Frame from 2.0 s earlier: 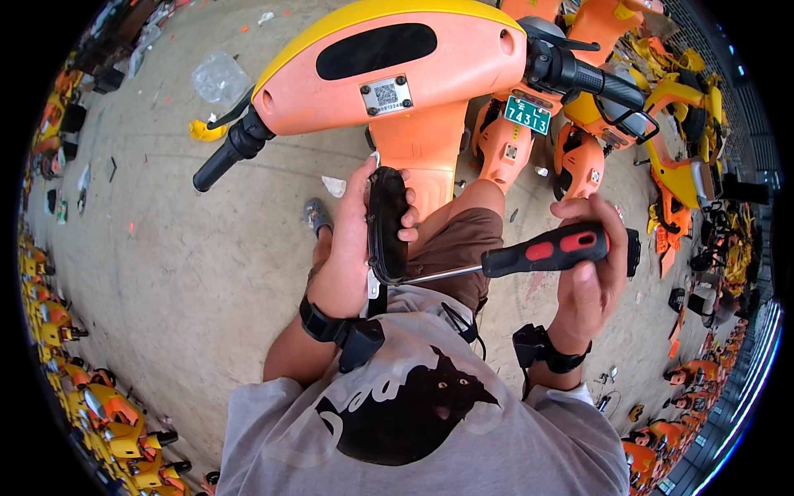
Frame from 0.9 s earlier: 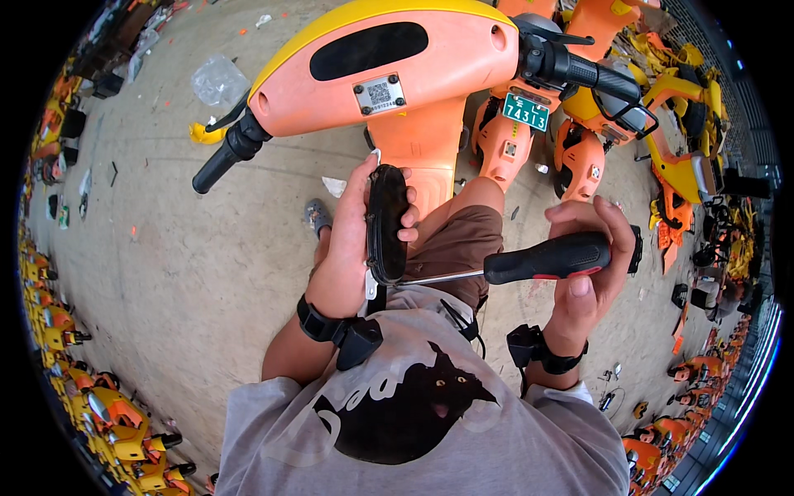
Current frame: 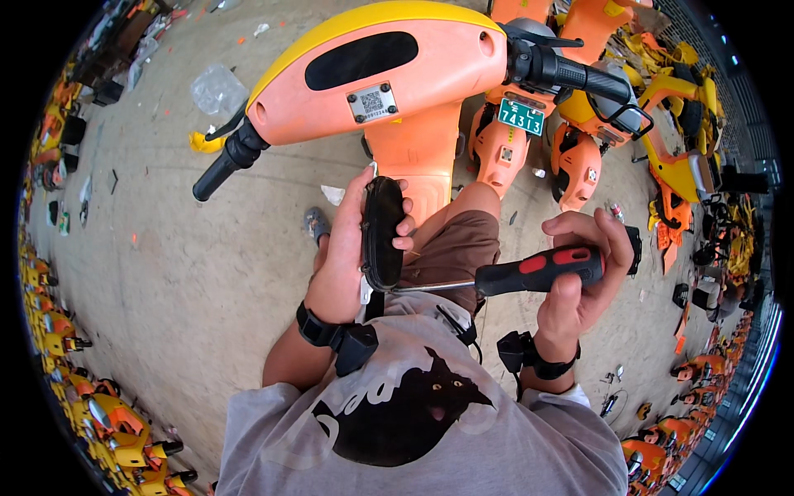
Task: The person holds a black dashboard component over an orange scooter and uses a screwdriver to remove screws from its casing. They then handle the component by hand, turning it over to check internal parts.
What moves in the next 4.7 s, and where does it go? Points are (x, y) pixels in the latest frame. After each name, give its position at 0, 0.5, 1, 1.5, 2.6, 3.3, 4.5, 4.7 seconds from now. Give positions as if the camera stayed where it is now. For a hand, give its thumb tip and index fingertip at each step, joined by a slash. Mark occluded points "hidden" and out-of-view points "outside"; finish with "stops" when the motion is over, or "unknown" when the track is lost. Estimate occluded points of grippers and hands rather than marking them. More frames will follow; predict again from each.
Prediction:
black oval dashboard unit: (382, 233) (378, 230) (374, 231) (377, 232) (370, 242) (373, 237) (368, 240) (367, 239)
black and red screwdriver: (516, 275) (508, 275) (503, 280) (502, 273) (525, 266) (516, 252) (498, 266) (492, 250)
left hand: (370, 171)/(395, 193) (365, 171)/(393, 189) (362, 175)/(392, 188) (363, 174)/(396, 189) (366, 177)/(411, 195) (368, 174)/(415, 191) (363, 176)/(406, 195) (362, 176)/(405, 194)
right hand: (551, 286)/(603, 210) (536, 282)/(598, 204) (543, 306)/(624, 204) (541, 320)/(626, 191) (552, 257)/(623, 207) (520, 256)/(608, 195) (497, 290)/(559, 207) (495, 276)/(555, 194)

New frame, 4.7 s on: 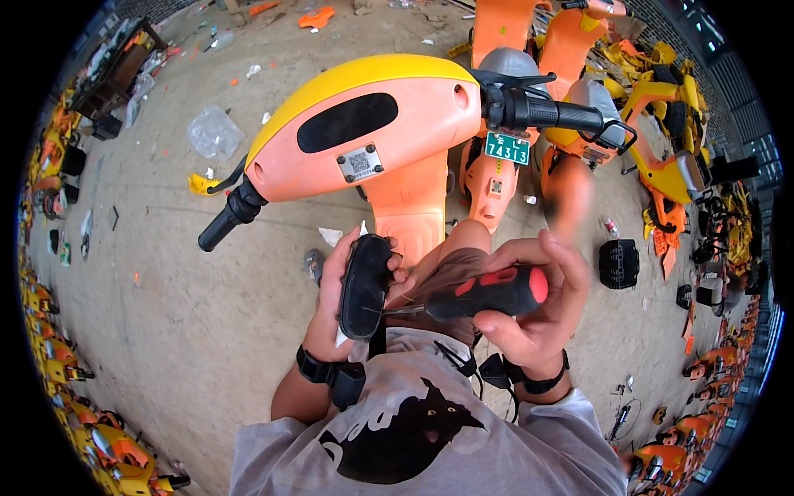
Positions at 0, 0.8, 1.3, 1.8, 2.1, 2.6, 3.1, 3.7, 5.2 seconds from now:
black and red screwdriver: (468, 299) (461, 290) (459, 288) (460, 287) (459, 284) (460, 285) (455, 284) (459, 278) (470, 273)
right hand: (473, 321)/(521, 245) (480, 334)/(515, 247) (470, 313)/(500, 241) (464, 318)/(497, 247) (462, 311)/(502, 241) (463, 306)/(501, 231) (460, 301)/(489, 227) (460, 305)/(511, 199) (486, 283)/(523, 221)

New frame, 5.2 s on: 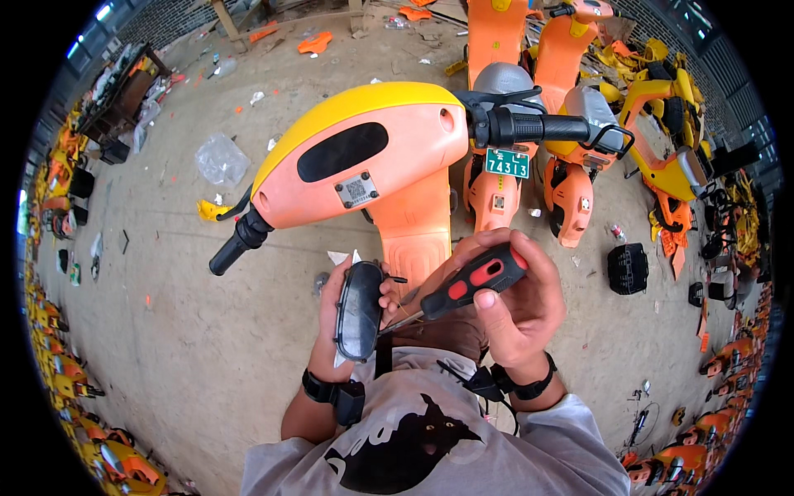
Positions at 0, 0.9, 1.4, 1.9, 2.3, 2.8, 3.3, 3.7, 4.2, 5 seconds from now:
black oval dashboard unit: (359, 311) (373, 317) (377, 325) (380, 325) (386, 318) (400, 279) (382, 252) (377, 242) (356, 258) (336, 257)
black and red screwdriver: (459, 288) (487, 273) (456, 282) (445, 290) (452, 285) (467, 296) (450, 296) (442, 297) (428, 305) (431, 295)
left hand: (348, 258)/(387, 268) (364, 261)/(413, 261) (373, 266)/(421, 265) (380, 268)/(427, 285) (380, 264)/(431, 281) (321, 273)/(375, 246) (398, 296)/(367, 235) (376, 272)/(361, 231) (375, 266)/(342, 216) (349, 258)/(324, 215)
right hand: (476, 297)/(507, 235) (461, 269)/(462, 248) (422, 295)/(414, 264) (414, 305)/(403, 283) (418, 297)/(412, 278) (444, 260)/(440, 249) (435, 245)/(431, 240) (430, 241)/(430, 234) (411, 259)/(415, 250) (402, 264)/(408, 242)

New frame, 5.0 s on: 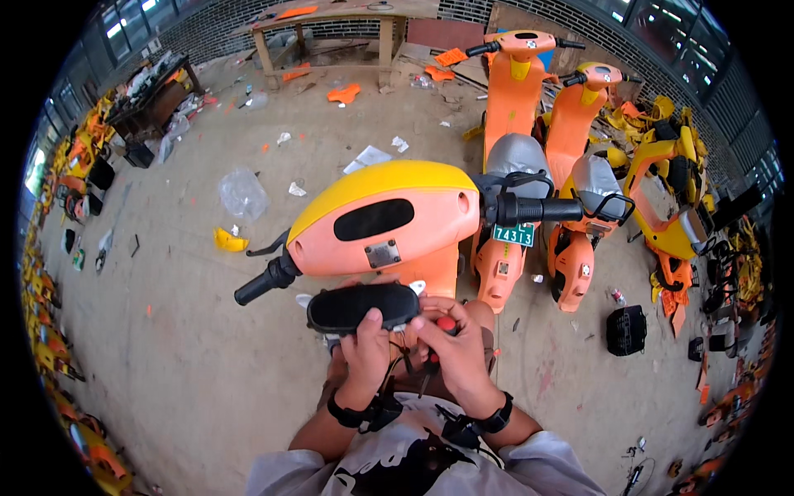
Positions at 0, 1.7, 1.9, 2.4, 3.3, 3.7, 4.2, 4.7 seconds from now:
black oval dashboard unit: (362, 308) (366, 337) (368, 335) (365, 329) (365, 328) (357, 327) stops
black and red screwdriver: (438, 347) (518, 321) (514, 318) (515, 336) (504, 337) (479, 317) (469, 310) (472, 312)
left hand: (374, 310)/(355, 271) (389, 347)/(372, 311) (390, 340)/(375, 309) (386, 337)/(369, 302) (386, 336)/(371, 304) (374, 333)/(363, 306) stops
right hand: (417, 319)/(423, 302) (581, 324)/(594, 278) (567, 320)/(588, 285) (558, 333)/(586, 296) (536, 340)/(574, 288) (526, 313)/(547, 260) (525, 298)/(529, 252) (526, 294)/(535, 255)

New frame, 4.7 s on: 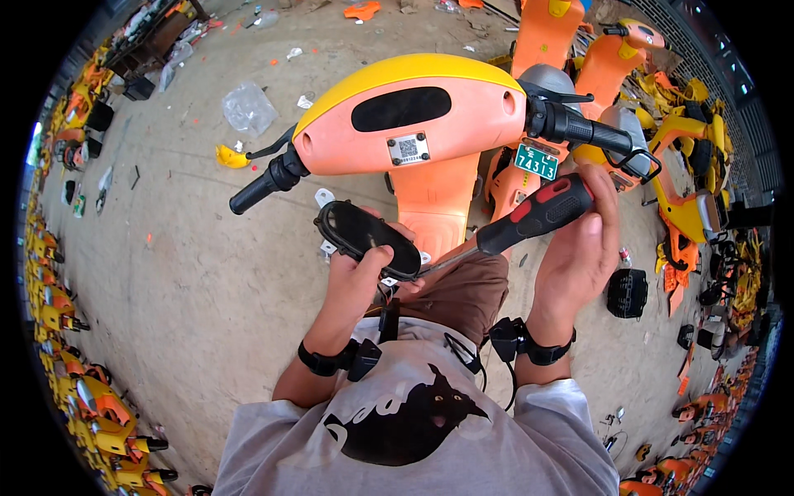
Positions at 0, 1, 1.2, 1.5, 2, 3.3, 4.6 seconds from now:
black and red screwdriver: (515, 226) (510, 229) (510, 230) (510, 231) (510, 235) (509, 239) (502, 251)
right hand: (582, 213)/(593, 171) (584, 228)/(587, 168) (586, 224)/(595, 165) (590, 225)/(593, 168) (574, 225)/(585, 175) (579, 234)/(590, 173) (549, 263)/(574, 195)

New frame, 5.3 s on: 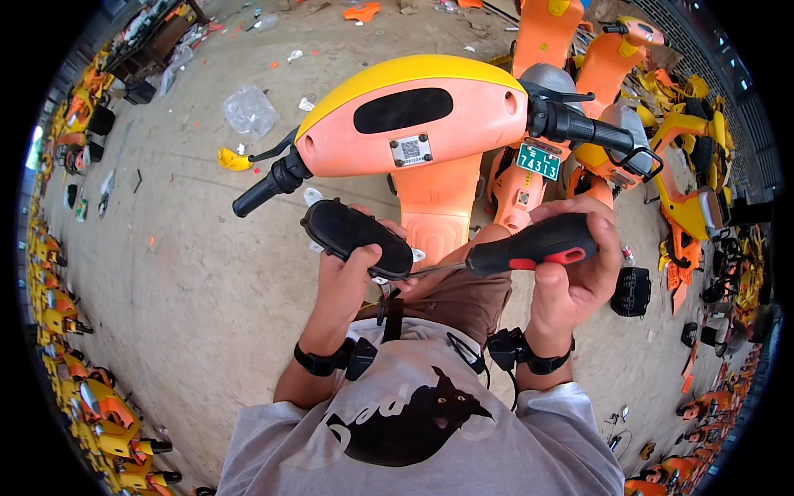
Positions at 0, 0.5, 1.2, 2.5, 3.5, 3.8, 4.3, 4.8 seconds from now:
black oval dashboard unit: (357, 238) (366, 250) (367, 253) (369, 265) (364, 260) stops
black and red screwdriver: (511, 252) (558, 253) (548, 259) (552, 267) (536, 268) (535, 271) (534, 278) (532, 269)
left hand: (375, 249)/(368, 213) (385, 264)/(383, 223) (391, 268)/(387, 227) (400, 287)/(391, 235) (395, 275)/(379, 224) (396, 274)/(376, 224) (395, 273)/(374, 224) (394, 273)/(367, 221)
right hand: (531, 260)/(565, 209) (611, 288)/(631, 225) (593, 301)/(658, 235) (606, 318)/(671, 246) (611, 338)/(649, 274) (610, 341)/(652, 284) (608, 339)/(652, 285) (601, 341)/(636, 282)

